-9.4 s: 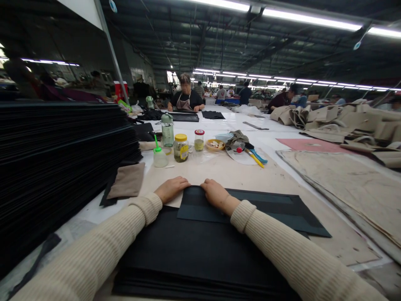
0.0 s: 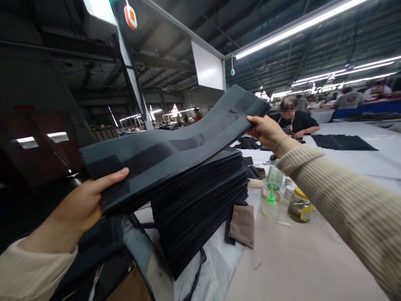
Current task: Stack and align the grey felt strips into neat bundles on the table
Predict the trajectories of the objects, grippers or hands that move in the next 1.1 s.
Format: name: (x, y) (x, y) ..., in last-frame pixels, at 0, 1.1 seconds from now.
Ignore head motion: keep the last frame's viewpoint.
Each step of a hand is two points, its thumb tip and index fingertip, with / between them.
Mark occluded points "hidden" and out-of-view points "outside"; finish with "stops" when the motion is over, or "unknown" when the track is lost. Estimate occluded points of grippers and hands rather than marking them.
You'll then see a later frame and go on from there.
bundle of grey felt strips with dark stripe: (179, 150) (193, 161)
left hand: (131, 168)/(136, 160) (140, 186)/(139, 202)
right hand: (247, 120)/(252, 117) (236, 150)/(240, 156)

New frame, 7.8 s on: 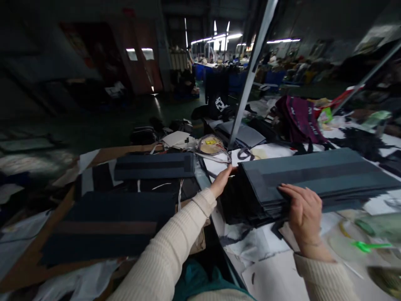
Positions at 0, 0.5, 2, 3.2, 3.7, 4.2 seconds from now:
bundle of grey felt strips with brown stripe: (110, 226) (110, 226) (106, 220) (141, 228) outside hidden
left hand: (229, 167)/(236, 170) (138, 240)/(140, 237) (127, 237)/(131, 236) unknown
right hand: (294, 201)/(280, 191) (193, 227)/(189, 225) (154, 215)/(155, 217) (194, 223)/(192, 224) unknown

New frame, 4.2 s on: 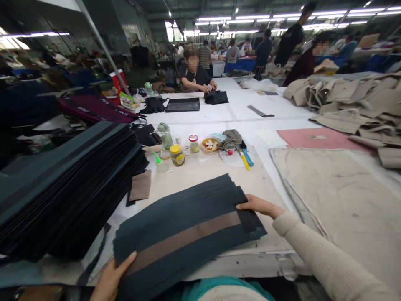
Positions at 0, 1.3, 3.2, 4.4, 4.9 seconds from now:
bundle of grey felt strips with brown stripe: (187, 234) (219, 207) (260, 188) (314, 165) (314, 165)
left hand: (135, 251)/(134, 243) (170, 211)/(172, 204) unknown
right hand: (237, 209)/(233, 208) (260, 204)/(262, 200) (320, 185)/(316, 188) (355, 161)/(357, 162) (354, 162)/(359, 164)

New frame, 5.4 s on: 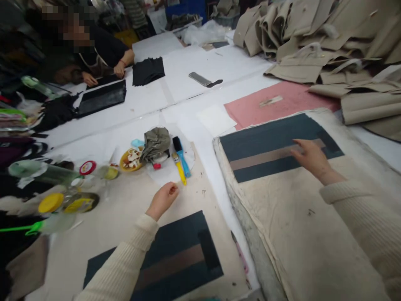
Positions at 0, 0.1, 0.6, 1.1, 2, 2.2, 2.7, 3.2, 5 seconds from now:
bundle of grey felt strips with brown stripe: (160, 263) (160, 263) (149, 276) (155, 273) (148, 275) (148, 275) (138, 279) (205, 224) (281, 164)
left hand: (179, 191)/(178, 191) (161, 213)/(160, 211) (82, 293)/(84, 284) outside/(75, 293) (81, 291)/(76, 288) (80, 293)/(73, 293) (81, 292)/outside unknown
right hand: (291, 150)/(292, 140) (276, 164)/(274, 155) (200, 232)/(198, 222) (199, 230)/(199, 218) (198, 232)/(197, 220) (198, 232)/(199, 225) (197, 254)/(199, 248) (281, 211)/(276, 207) unknown

